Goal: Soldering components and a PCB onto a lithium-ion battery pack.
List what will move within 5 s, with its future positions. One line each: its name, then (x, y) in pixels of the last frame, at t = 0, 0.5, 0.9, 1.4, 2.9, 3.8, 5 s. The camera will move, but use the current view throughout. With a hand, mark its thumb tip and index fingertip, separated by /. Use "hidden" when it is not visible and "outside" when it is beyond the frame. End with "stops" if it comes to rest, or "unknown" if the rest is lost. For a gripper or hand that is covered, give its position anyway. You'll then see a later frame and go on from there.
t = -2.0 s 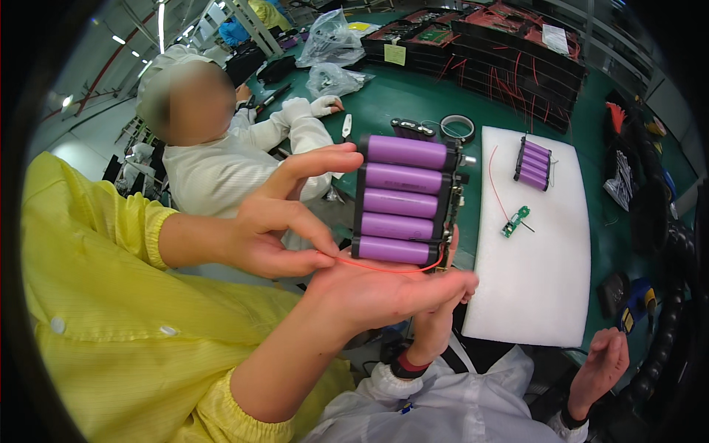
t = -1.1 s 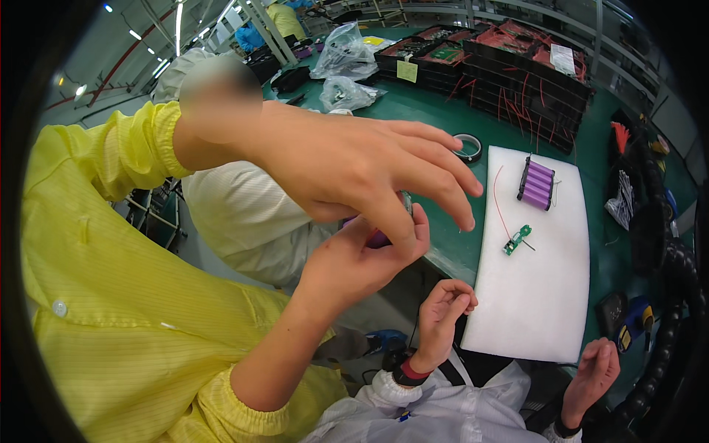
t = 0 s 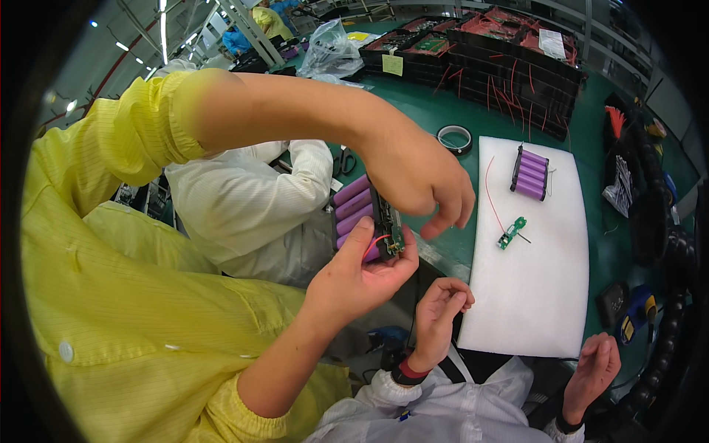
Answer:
purple battery pack with green insulation, PCB and red wire: (364, 217) (364, 217) (364, 217) (364, 217) (364, 217) (364, 217) (485, 282)
right hand: (608, 338)/(587, 355) (605, 338)/(588, 357) (609, 343)/(590, 361) (617, 407)/(583, 405) (604, 403)/(566, 407) (515, 327)/(522, 286) (493, 311)/(499, 292)

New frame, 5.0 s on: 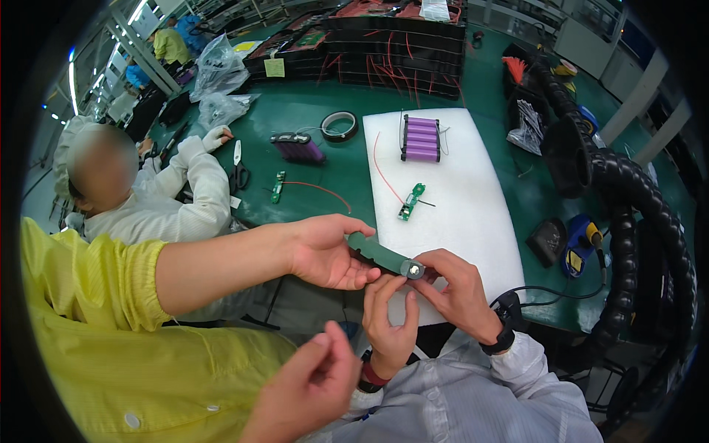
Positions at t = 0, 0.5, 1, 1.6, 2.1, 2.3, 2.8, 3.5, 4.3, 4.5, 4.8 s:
purple battery pack with green insulation, PCB and red wire: (385, 257) (448, 252) (452, 264) (442, 255) (440, 250) (442, 255) (443, 256) (443, 252) (443, 252) (448, 254) (447, 255)
left hand: (400, 303)/(396, 282) (447, 299)/(441, 276) (426, 294)/(424, 272) (417, 280)/(395, 250) (409, 277)/(409, 266) (410, 281)/(414, 270) (417, 279)/(414, 267) (419, 274)/(416, 265) (416, 274)/(415, 267) stops
right hand: (416, 282)/(416, 263) (446, 297)/(457, 284) (443, 304)/(447, 291) (431, 296)/(437, 273) (418, 290)/(437, 260) (418, 290)/(434, 254) (420, 293)/(428, 254) (436, 279)/(438, 262) (452, 276)/(455, 263) (450, 279)/(448, 263) (441, 282)/(441, 269)

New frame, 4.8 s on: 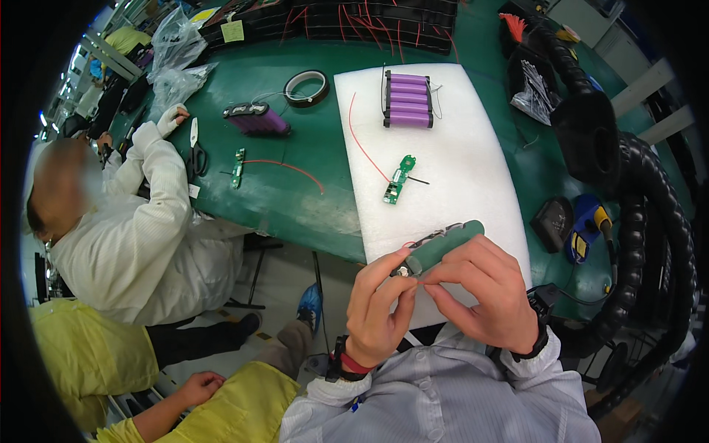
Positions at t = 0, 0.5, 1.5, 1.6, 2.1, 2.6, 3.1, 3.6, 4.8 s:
soldering iron with grey-black handle: (607, 235) (607, 235) (621, 254) (627, 279) (530, 341) (509, 335) (510, 332) (510, 327) (512, 295)
left hand: (406, 280)/(408, 274) (402, 283)/(402, 278) (408, 277)/(421, 268) (409, 275)/(421, 266) (414, 270)/(426, 266) (415, 270)/(431, 265) (420, 273)/(429, 262) (420, 273)/(430, 263) (421, 273)/(425, 267)
right hand: (436, 290)/(437, 277) (441, 291)/(441, 277) (625, 249)/(622, 239) (630, 268)/(631, 262) (524, 368)/(548, 345) (514, 342)/(530, 337) (518, 337)/(530, 331) (527, 338)/(532, 327) (487, 314)/(493, 317)

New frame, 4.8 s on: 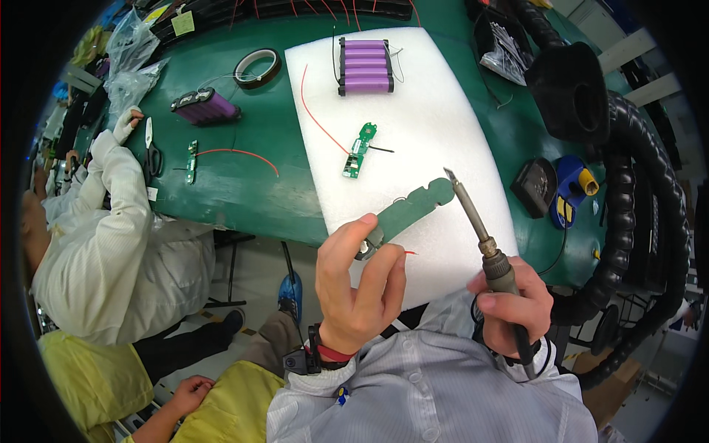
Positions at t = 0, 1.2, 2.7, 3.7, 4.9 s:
purple battery pack with green insulation, PCB and red wire: (408, 214) (425, 221) (422, 220) (429, 220) (429, 219)
soldering iron with grey-black handle: (498, 271) (481, 179) (478, 178) (486, 337) (458, 323)
left hand: (392, 253)/(394, 246) (353, 255)/(344, 245) (358, 254)/(359, 245) (370, 258)/(367, 247) (372, 255)/(372, 245)
right hand: (472, 293)/(479, 298) (445, 228)/(471, 197) (443, 229)/(464, 191) (467, 374)/(505, 326) (439, 323)/(458, 302)

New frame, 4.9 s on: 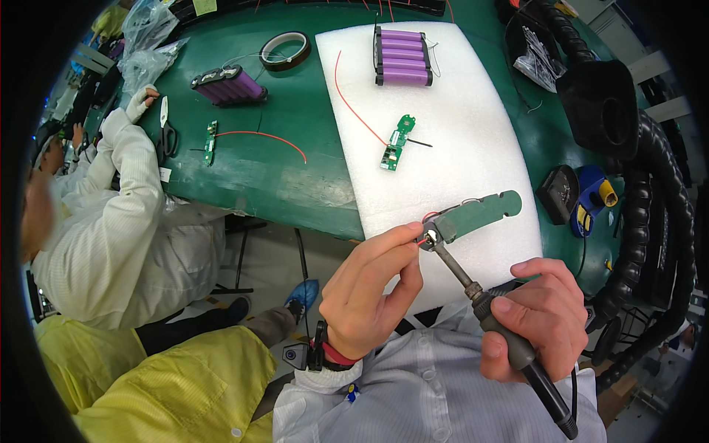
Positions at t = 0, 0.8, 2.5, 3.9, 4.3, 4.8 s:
soldering iron with grey-black handle: (498, 324) (480, 329) (494, 320) (501, 315) stops
right hand: (479, 324)/(500, 304) (463, 332)/(485, 313) (475, 329)/(497, 304) (476, 330)/(500, 301) stops

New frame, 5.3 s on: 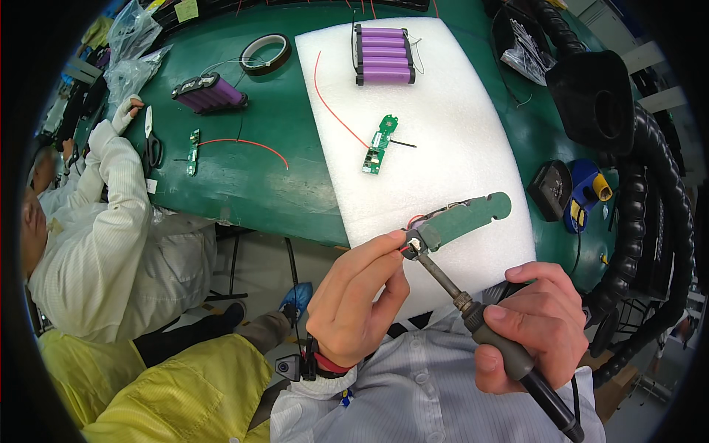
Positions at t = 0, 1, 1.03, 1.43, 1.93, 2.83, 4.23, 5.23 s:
purple battery pack with green insulation, PCB and red wire: (457, 223) (457, 225) (461, 224) (450, 225) (426, 223) (462, 220) (448, 220) hidden
soldering iron with grey-black handle: (490, 332) (524, 331) (543, 329) (617, 263) (573, 258) (612, 204) stops
right hand: (465, 341)/(491, 311) (505, 358)/(536, 312) (522, 364)/(555, 311) (625, 284)/(627, 248) (563, 246)/(572, 230) (588, 223)/(584, 202) (456, 240)/(462, 190) (364, 418)/(370, 412)

